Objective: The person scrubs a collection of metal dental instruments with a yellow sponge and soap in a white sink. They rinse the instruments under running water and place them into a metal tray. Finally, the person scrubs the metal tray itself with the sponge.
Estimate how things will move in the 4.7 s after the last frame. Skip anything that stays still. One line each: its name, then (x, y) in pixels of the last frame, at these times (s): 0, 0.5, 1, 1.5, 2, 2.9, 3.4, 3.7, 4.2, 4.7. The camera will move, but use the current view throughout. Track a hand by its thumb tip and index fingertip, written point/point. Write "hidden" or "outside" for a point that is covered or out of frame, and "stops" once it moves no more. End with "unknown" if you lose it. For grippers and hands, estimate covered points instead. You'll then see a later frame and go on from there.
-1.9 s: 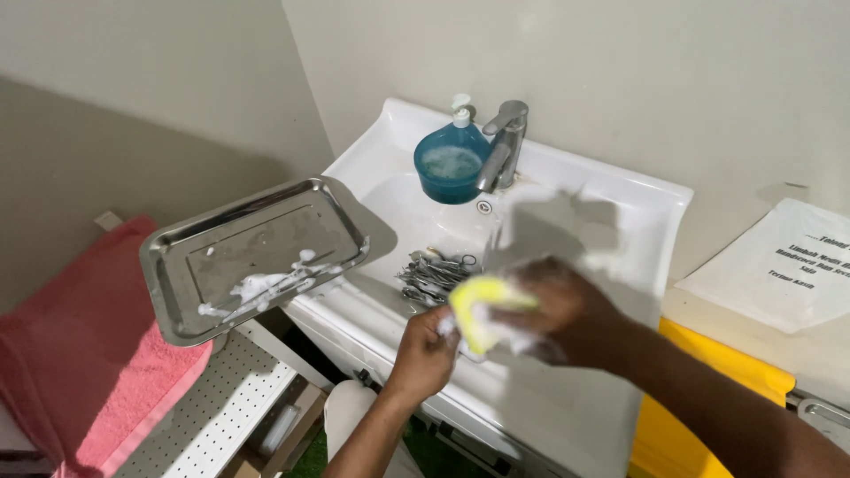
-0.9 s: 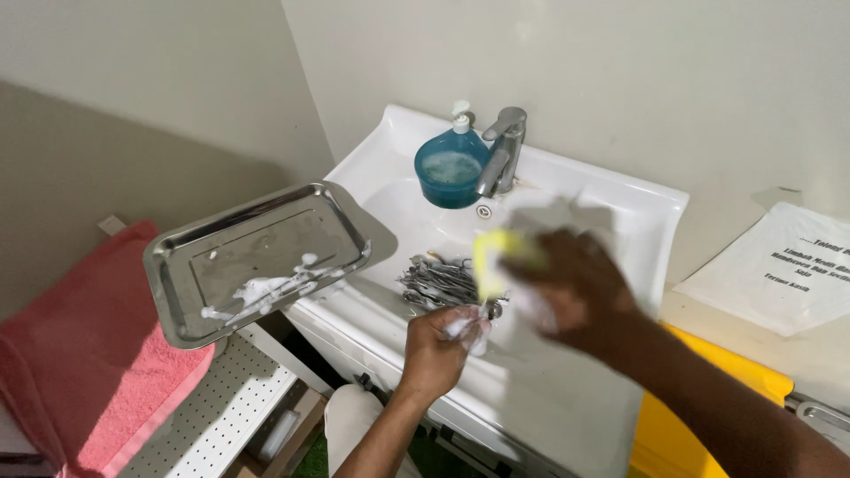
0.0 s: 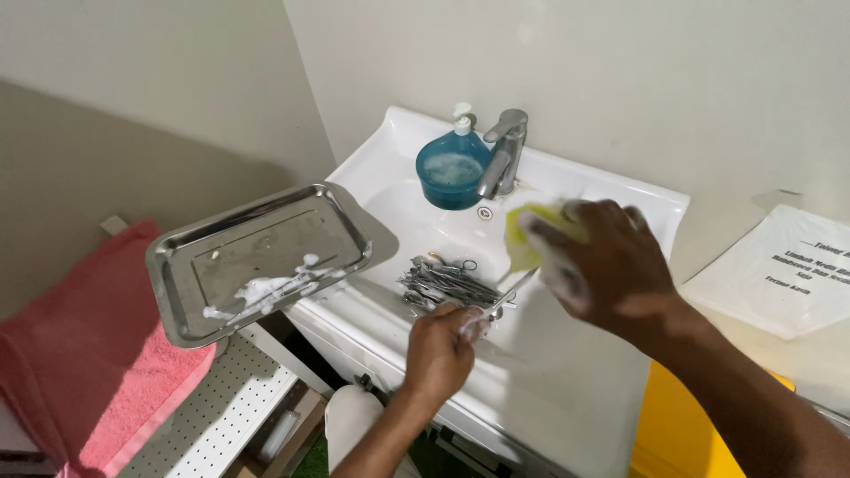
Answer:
yellow and green sponge: (539, 236) (492, 328) (478, 323) (491, 319) (494, 323) (527, 265) (538, 269) (501, 323) (500, 330) (493, 350)
thin metal dental instrument: (505, 297) (468, 278) (476, 259) (456, 279) (484, 316) (495, 327) (503, 332) (495, 329) (497, 309) (489, 302)
left hand: (477, 324)/(483, 314) (442, 263)/(439, 265) (482, 283)/(481, 270) (467, 318)/(474, 286) (482, 366)/(494, 340) (489, 376)/(493, 357) (495, 373)/(500, 354) (485, 365)/(499, 347) (483, 365)/(502, 345) (482, 362)/(493, 342)
right hand: (554, 275)/(530, 217) (508, 347)/(492, 301) (500, 348)/(473, 296) (523, 344)/(492, 304) (520, 355)/(489, 329) (546, 298)/(523, 265) (568, 322)/(536, 274) (532, 356)/(500, 326) (536, 356)/(500, 332) (527, 370)/(494, 356)

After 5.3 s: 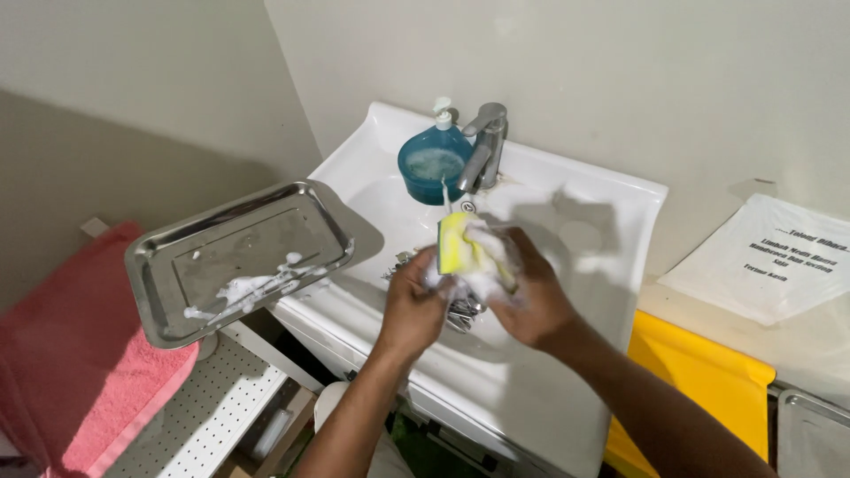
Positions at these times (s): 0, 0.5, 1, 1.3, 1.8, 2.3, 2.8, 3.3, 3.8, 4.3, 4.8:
yellow and green sponge: (470, 251) (463, 274) (467, 244) (478, 266) (500, 230) (473, 259) (456, 268) (413, 264) (318, 268) (329, 263) (327, 264)
thin metal dental instrument: (448, 226) (431, 230) (421, 224) (408, 227) hidden hidden hidden hidden hidden hidden hidden
left hand: (458, 282)/(464, 260) (433, 232)/(446, 229) (421, 235)/(431, 217) (401, 222)/(408, 203) (423, 286)/(424, 291) (391, 279)/(389, 258) (283, 277)/(261, 273) (286, 276)/(267, 275) (281, 286)/(267, 283) (271, 295)/(272, 287) (254, 288)/(269, 275)
right hand: (487, 287)/(473, 232) (489, 319)/(461, 256) (491, 285)/(469, 231) (492, 291)/(478, 246) (507, 228)/(504, 206) (477, 255)/(465, 234) (453, 269)/(451, 247) (421, 264)/(414, 239) (314, 265)/(308, 263) (327, 262)/(320, 261) (326, 262)/(317, 259)

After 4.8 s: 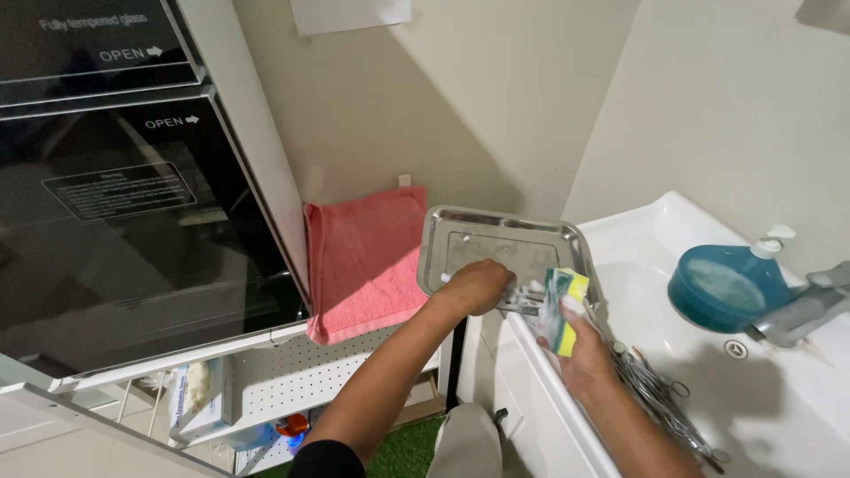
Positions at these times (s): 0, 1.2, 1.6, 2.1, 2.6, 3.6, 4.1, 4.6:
yellow and green sponge: (563, 308) (810, 356) (731, 442) (825, 426) (750, 422) (775, 417) (756, 428) (795, 414)
thin metal dental instrument: (519, 300) (718, 390) (744, 417) (744, 442) (702, 434) (706, 437) (729, 432) (724, 431)
left hand: (494, 288)/(509, 285) (687, 418)/(711, 408) (681, 455)/(730, 442) (698, 462)/(729, 454) (683, 450)/(718, 450) (690, 446)/(711, 426) (690, 458)/(725, 446) (684, 455)/(707, 435)
right hand: (566, 307)/(555, 298) (804, 403)/(799, 352) outside/(724, 439) (825, 477)/outside (732, 467)/(770, 410) (797, 476)/(771, 416) outside/(762, 412) outside/(823, 394)

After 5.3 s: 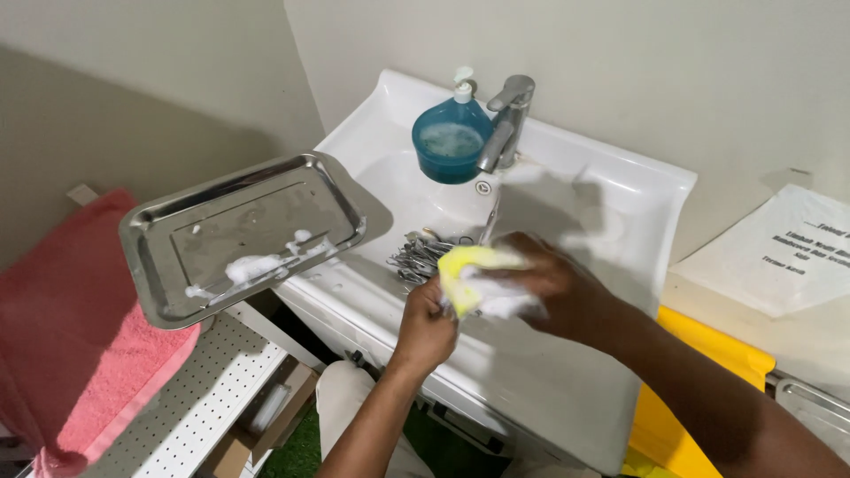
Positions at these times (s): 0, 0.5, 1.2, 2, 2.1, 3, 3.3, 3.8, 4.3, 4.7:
yellow and green sponge: (474, 276) (473, 271) (491, 233) (509, 216) (481, 273) (488, 315) (479, 343) (488, 336) (537, 271) (497, 285)
thin metal dental instrument: (482, 244) (473, 243) (473, 277) (473, 269) (479, 241) (473, 268) (476, 278) (465, 262) (467, 244) (481, 247)
left hand: (462, 305)/(481, 277) (474, 297)/(478, 274) (468, 291)/(476, 273) (473, 298)/(481, 284) (466, 298)/(479, 286) (470, 287)/(485, 265) (474, 268)/(484, 250) (464, 268)/(473, 266) (471, 270)/(475, 252) (472, 289)/(481, 271)
right hand: (502, 313)/(473, 279) (512, 302)/(466, 275) (536, 266)/(494, 237) (542, 268)/(515, 231) (499, 299)/(482, 283) (499, 356)/(479, 270) (504, 380)/(476, 300) (516, 363)/(476, 306) (537, 313)/(527, 251) (512, 326)/(487, 282)

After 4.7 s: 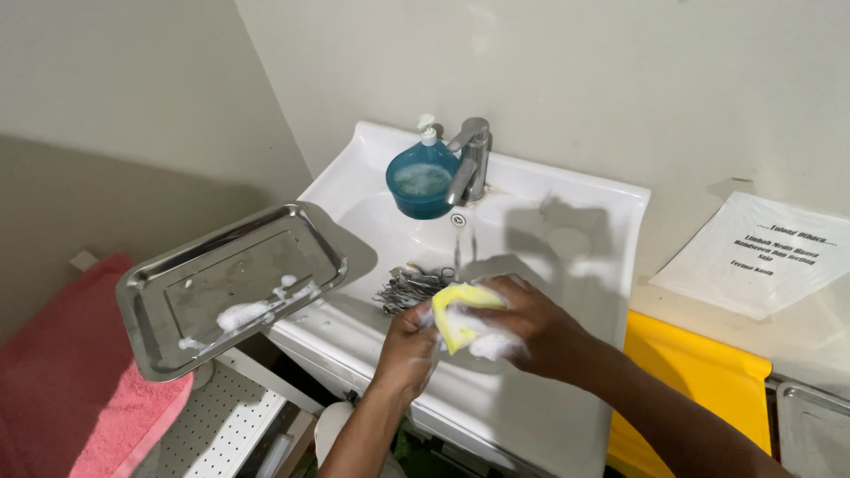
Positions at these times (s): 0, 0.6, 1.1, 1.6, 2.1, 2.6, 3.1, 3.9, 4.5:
yellow and green sponge: (466, 315) (474, 276) (467, 323) (456, 317) (471, 250) (471, 245) (464, 263) (480, 208) (439, 253)
thin metal dental instrument: (454, 279) (460, 316) (459, 281) (455, 277) (459, 301) (458, 300) (457, 314) (408, 294) hidden
left hand: (449, 320)/(457, 301) (464, 335)/(469, 319) (456, 336)/(463, 315) (460, 331)/(464, 315) (458, 332)/(464, 316) (457, 330)/(466, 315) (456, 336)/(466, 320) (389, 291)/(393, 289) (325, 286)/(330, 277)
right hand: (485, 354)/(456, 313) (504, 303)/(462, 275) (510, 344)/(462, 329) (485, 353)/(451, 304) (500, 274)/(469, 254) (500, 266)/(470, 242) (487, 283)/(462, 271) (488, 236)/(500, 186) (456, 282)/(451, 231)

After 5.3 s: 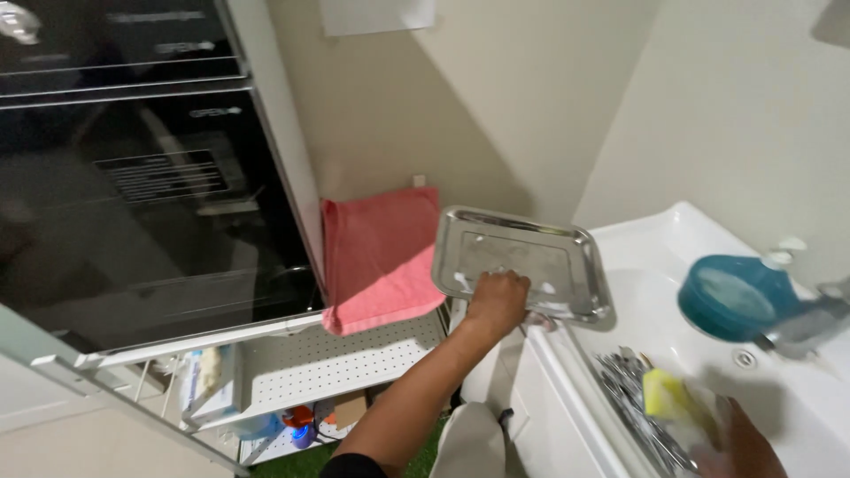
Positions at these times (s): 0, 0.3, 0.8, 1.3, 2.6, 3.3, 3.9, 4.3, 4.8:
yellow and green sponge: (677, 405) (682, 406) (681, 401) (687, 393) (729, 427) outside (737, 442) (728, 438) (842, 387)
thin metal dental instrument: hidden (542, 309) (542, 303) (583, 280) (718, 389) (725, 398) (707, 418) (714, 395) (730, 412)
left hand: (532, 309)/(518, 289) (543, 319)/(521, 295) (520, 302)/(532, 299) (598, 280)/(608, 275) (693, 422)/(712, 420) (690, 432)/(714, 423) (677, 434)/(712, 438) (673, 425)/(700, 432) (685, 443)/(719, 440)
right hand: (722, 441)/(729, 384) (780, 444)/(782, 385) (701, 441)/(711, 382) (698, 442)/(732, 379) (736, 473)/(742, 433) outside outside/(762, 413) outside/(722, 438) (831, 467)/(834, 382)

